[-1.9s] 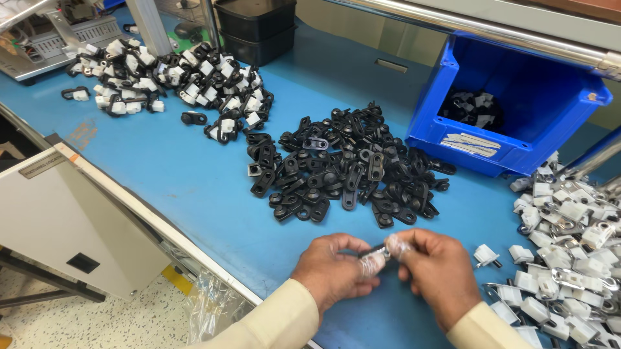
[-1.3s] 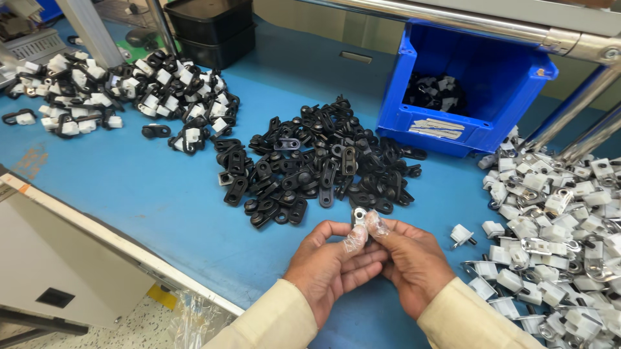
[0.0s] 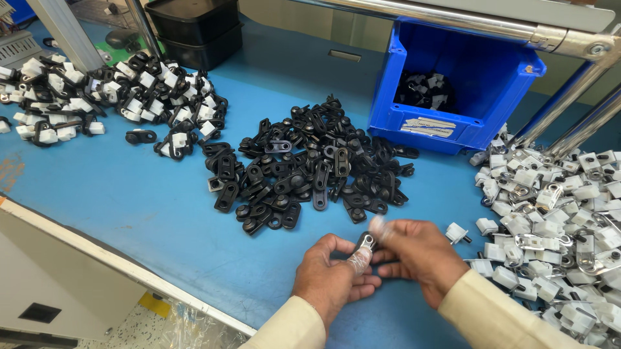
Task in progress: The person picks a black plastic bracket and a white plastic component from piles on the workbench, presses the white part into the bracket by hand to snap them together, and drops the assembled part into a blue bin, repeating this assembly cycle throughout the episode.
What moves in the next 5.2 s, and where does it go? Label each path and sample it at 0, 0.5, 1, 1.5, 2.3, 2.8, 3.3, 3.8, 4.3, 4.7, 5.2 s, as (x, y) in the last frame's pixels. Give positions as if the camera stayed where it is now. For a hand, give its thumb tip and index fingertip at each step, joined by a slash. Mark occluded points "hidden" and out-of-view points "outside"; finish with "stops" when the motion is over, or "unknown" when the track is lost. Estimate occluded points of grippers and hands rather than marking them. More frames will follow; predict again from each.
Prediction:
black bracket with white insert: (365, 246) (354, 243) (346, 245) (359, 266) hidden hidden hidden hidden hidden hidden hidden
black plastic bracket: hidden hidden hidden hidden hidden hidden (343, 237) (347, 254) (367, 266) (369, 274) (379, 271)
white plastic component with metal tab: (456, 233) (456, 233) (456, 233) (456, 233) (437, 236) (425, 238) (395, 243) (402, 241) (389, 249) (377, 264) (381, 260)
left hand: (365, 251)/(362, 254) (352, 245)/(349, 251) (341, 245)/(344, 251) (352, 283)/(351, 271) (314, 192)/(308, 181) (319, 178)/(322, 165) (346, 233)/(337, 225) (339, 248)/(337, 242) (360, 257)/(350, 257) (359, 269)/(357, 274) (367, 254)/(367, 264)
right hand: (379, 222)/(375, 242) (368, 242)/(363, 229) (380, 256)/(375, 241) (378, 257)/(370, 254) (449, 240)/(458, 232) (410, 242)/(420, 226) (383, 243)/(388, 225) (398, 245)/(406, 217) (385, 253)/(389, 240) (381, 274)/(386, 252) (384, 267)/(382, 248)

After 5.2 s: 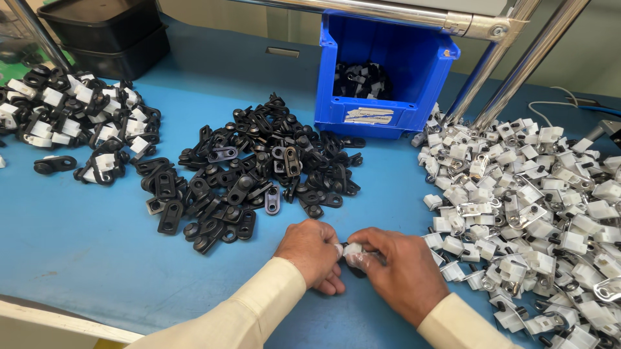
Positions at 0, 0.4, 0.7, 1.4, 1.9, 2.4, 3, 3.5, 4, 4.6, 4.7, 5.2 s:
black plastic bracket: (353, 264) (360, 265) (368, 261) (378, 262) (384, 267) (378, 264) (381, 261) (378, 265) (376, 273) (380, 274) (376, 273) (361, 274)
white plastic component with metal tab: (353, 251) (359, 252) (366, 247) (377, 243) (383, 250) (382, 253) (385, 250) (389, 261) (376, 269) (379, 270) (375, 270) (364, 276)
left hand: (338, 247)/(339, 259) (343, 247)/(343, 257) (353, 242)/(353, 252) (368, 251)/(368, 267) (368, 259)/(363, 251) (383, 269)/(372, 245) (385, 262)/(371, 243) (391, 282)/(378, 248) (382, 282)/(367, 248) (383, 285)/(377, 259) (381, 284)/(372, 256) (374, 289)/(366, 264)
right hand: (357, 259)/(353, 237) (361, 258)/(353, 238) (366, 253)/(357, 236) (376, 243)/(370, 228) (392, 256)/(377, 230) (390, 257)/(380, 239) (391, 253)/(380, 236) (388, 258)/(386, 258) (387, 261)/(383, 268) (384, 258)/(382, 267) (393, 266)/(383, 268) (382, 276)/(374, 277)

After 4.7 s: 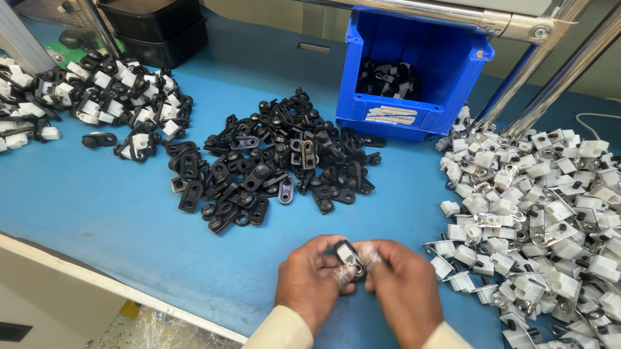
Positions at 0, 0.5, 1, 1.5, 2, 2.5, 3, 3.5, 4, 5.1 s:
black plastic bracket: (349, 259) (333, 256) (326, 262) (320, 269) (306, 266) (302, 264) (293, 261) (288, 255) (268, 244) (236, 241)
white plastic component with metal tab: (346, 254) (333, 257) (323, 264) (315, 268) (302, 270) (297, 268) (287, 262) (281, 258) (256, 238) (217, 233)
left hand: (351, 269)/(348, 241) (342, 272)/(339, 247) (333, 279)/(330, 256) (324, 283)/(318, 260) (315, 279)/(307, 265) (307, 277)/(300, 263) (295, 270)/(289, 259) (286, 264)/(282, 254) (245, 242)/(259, 247) (208, 238)/(216, 245)
right hand: (368, 254)/(358, 255) (354, 261)/(347, 263) (339, 262)/(335, 269) (340, 267)/(334, 278) (319, 274)/(317, 281) (314, 271)/(310, 276) (305, 263)/(300, 275) (298, 254)/(294, 265) (298, 226)/(288, 244) (233, 247)/(224, 247)

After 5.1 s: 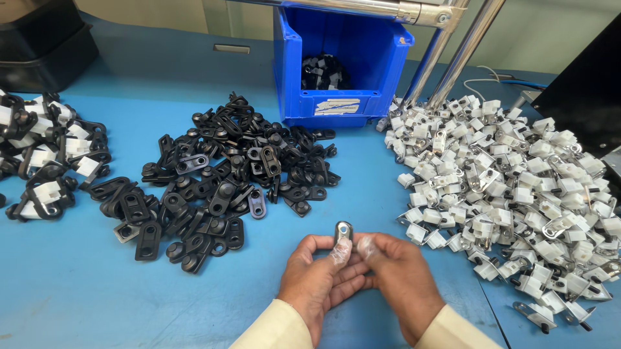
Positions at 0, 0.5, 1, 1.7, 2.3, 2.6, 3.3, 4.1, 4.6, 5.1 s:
black plastic bracket: (343, 238) (352, 242) (358, 240) (358, 232) (361, 239) (372, 102) (366, 122) (375, 136) hidden hidden
white plastic component with metal tab: (343, 234) (354, 238) (361, 234) (362, 225) (364, 235) (365, 105) (369, 122) (380, 135) hidden hidden
left hand: (344, 239)/(343, 245) (356, 244)/(351, 252) (364, 240)/(356, 248) (358, 226)/(358, 237) (360, 250)/(355, 243) (335, 246)/(333, 238) (332, 174)/(337, 155) (333, 209)/(328, 180) (329, 242)/(326, 217) (369, 271)/(377, 257)
right hand: (363, 240)/(346, 245) (369, 222)/(364, 238) (369, 213)/(364, 231) (383, 230)/(374, 217) (375, 226)/(366, 232) (409, 91)/(396, 97) (405, 157)/(401, 142) (382, 150)/(369, 129) (403, 263)/(381, 233) (412, 234)/(409, 216)

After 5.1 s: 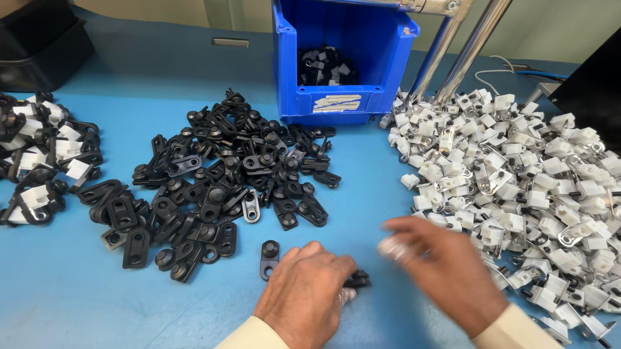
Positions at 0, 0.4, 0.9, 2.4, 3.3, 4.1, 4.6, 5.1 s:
black plastic bracket: (355, 280) (329, 253) (317, 260) (319, 282) (344, 290) (354, 278) (379, 293) (388, 282)
white plastic component with metal tab: hidden (398, 245) (370, 247) (366, 269) (354, 280) (361, 270) (379, 271) (391, 267)
left hand: (338, 292)/(348, 274) (335, 260)/(334, 235) (316, 258)/(318, 241) (314, 270)/(305, 270) (333, 283)/(333, 286) (375, 289)/(345, 306) (361, 278)/(366, 283) (380, 281)/(378, 254)
right hand: (389, 248)/(388, 226) (418, 233)/(415, 211) (365, 256)/(376, 234) (365, 275)/(374, 253) (359, 293)/(362, 270) (375, 275)/(361, 252) (378, 274)/(368, 256) (395, 277)/(389, 250)

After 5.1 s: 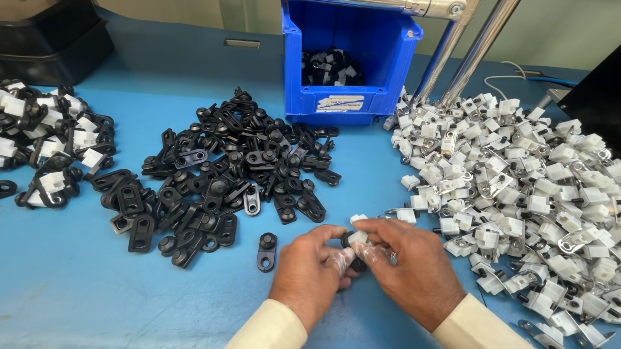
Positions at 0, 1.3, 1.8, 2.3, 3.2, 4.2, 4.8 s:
black plastic bracket: (353, 252) (342, 247) (342, 247) (349, 249) (337, 251) (352, 240) (342, 258)
white plastic component with metal tab: (358, 239) (340, 244) (339, 244) (349, 247) (340, 252) (355, 237) (348, 265)
left hand: (349, 253)/(350, 230) (351, 254)/(340, 232) (349, 253)/(337, 231) (351, 259)/(343, 238) (356, 258)/(342, 244) (351, 241)/(352, 242) (360, 278)/(346, 259)
right hand: (362, 249)/(358, 225) (358, 250)/(348, 239) (365, 241)/(361, 245) (362, 238)/(354, 248) (358, 257)/(350, 257) (370, 245)/(358, 248) (361, 258)/(357, 259)

